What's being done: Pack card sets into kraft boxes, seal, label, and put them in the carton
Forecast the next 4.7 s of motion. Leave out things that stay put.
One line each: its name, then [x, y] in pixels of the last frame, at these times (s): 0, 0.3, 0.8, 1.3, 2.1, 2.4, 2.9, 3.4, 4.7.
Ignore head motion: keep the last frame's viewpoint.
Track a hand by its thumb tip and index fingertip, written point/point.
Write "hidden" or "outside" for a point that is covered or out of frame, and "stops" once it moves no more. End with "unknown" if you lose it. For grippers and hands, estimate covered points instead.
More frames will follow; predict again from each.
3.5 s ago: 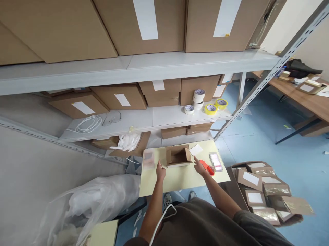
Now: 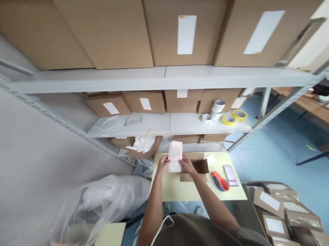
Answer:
small kraft box: [195, 167] [195, 167] [196, 169] [196, 167] [191, 166] [190, 166] [188, 169] [189, 168] [196, 168]
red and blue tape dispenser: [220, 181] [220, 181] [220, 181] [220, 181] [220, 181] [220, 181] [220, 181] [220, 181] [220, 174]
pink and white card set: [175, 156] [200, 158] [200, 165] [198, 169] [198, 169] hidden hidden hidden hidden
left hand: [171, 159]/[171, 157] [194, 160]/[191, 159] [193, 167]/[193, 171] unknown
right hand: [179, 160]/[179, 155] [202, 163]/[200, 157] [201, 158]/[198, 149] [206, 162]/[205, 153] [199, 183]/[195, 170] [198, 174]/[197, 165] [199, 174]/[199, 165] [197, 174]/[198, 164] [219, 178]/[218, 176]

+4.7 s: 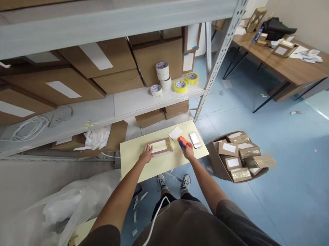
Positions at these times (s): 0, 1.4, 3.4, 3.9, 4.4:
small kraft box: [159, 147] [150, 152] hidden [159, 149] [156, 149]
red and blue tape dispenser: [185, 143] [166, 151] [164, 145] [164, 146] [179, 144]
left hand: [153, 154]/[152, 146] [157, 147]/[160, 149] unknown
right hand: [183, 148]/[182, 147] [164, 157]/[167, 155] [161, 146]/[165, 145] [162, 148]/[166, 146] [176, 144]/[181, 144]

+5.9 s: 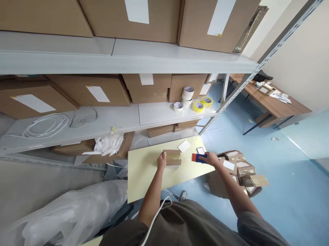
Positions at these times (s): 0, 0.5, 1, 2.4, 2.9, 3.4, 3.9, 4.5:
small kraft box: [172, 158] [156, 161] [167, 162] hidden [168, 159] [166, 159] [167, 159] [166, 157]
red and blue tape dispenser: [199, 158] [162, 159] [170, 160] hidden [195, 157] [187, 159] [189, 163] [189, 163]
left hand: [164, 152]/[166, 153] [140, 158]/[143, 161] [158, 158]/[158, 159] unknown
right hand: [200, 157]/[205, 158] [162, 158]/[167, 159] [169, 159]/[174, 159] unknown

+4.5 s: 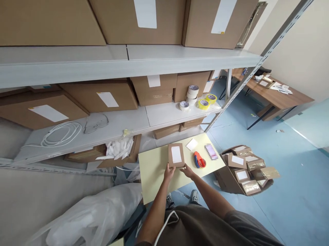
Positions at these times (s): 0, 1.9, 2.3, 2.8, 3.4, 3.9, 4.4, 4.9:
folded strip of white labels: [192, 144] [194, 143] [196, 142] [198, 141] [210, 137] stops
left hand: [175, 165]/[170, 162] [188, 145]/[189, 145] [192, 142]/[192, 142] [195, 141]/[192, 143] [204, 139]/[200, 140] [202, 138]/[198, 139] [202, 140]/[199, 139] [199, 136]/[196, 138]
right hand: [179, 167]/[180, 164] [200, 144]/[198, 141] [200, 143]/[200, 142] [200, 146]/[199, 140] [214, 137]/[212, 138] stops

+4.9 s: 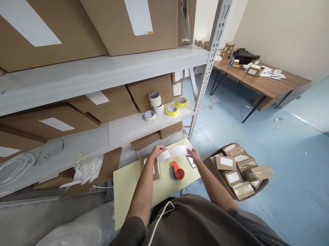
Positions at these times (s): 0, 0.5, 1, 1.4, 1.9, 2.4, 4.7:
folded strip of white labels: [179, 150] [179, 150] [173, 153] stops
single white label: [163, 156] [173, 160] [149, 162] [151, 162] [151, 162] [156, 169] [62, 219]
left hand: [169, 149]/[168, 150] [168, 153]/[171, 155] [150, 165]/[152, 165] [151, 166]/[152, 165] [152, 166]/[152, 165] [160, 167]/[159, 164] [61, 220]/[74, 217]
right hand: [186, 148]/[186, 149] [179, 155]/[176, 149] [161, 164]/[161, 164] [163, 165]/[163, 168] [164, 165]/[164, 168] [162, 166]/[163, 168] [83, 179]/[90, 174]

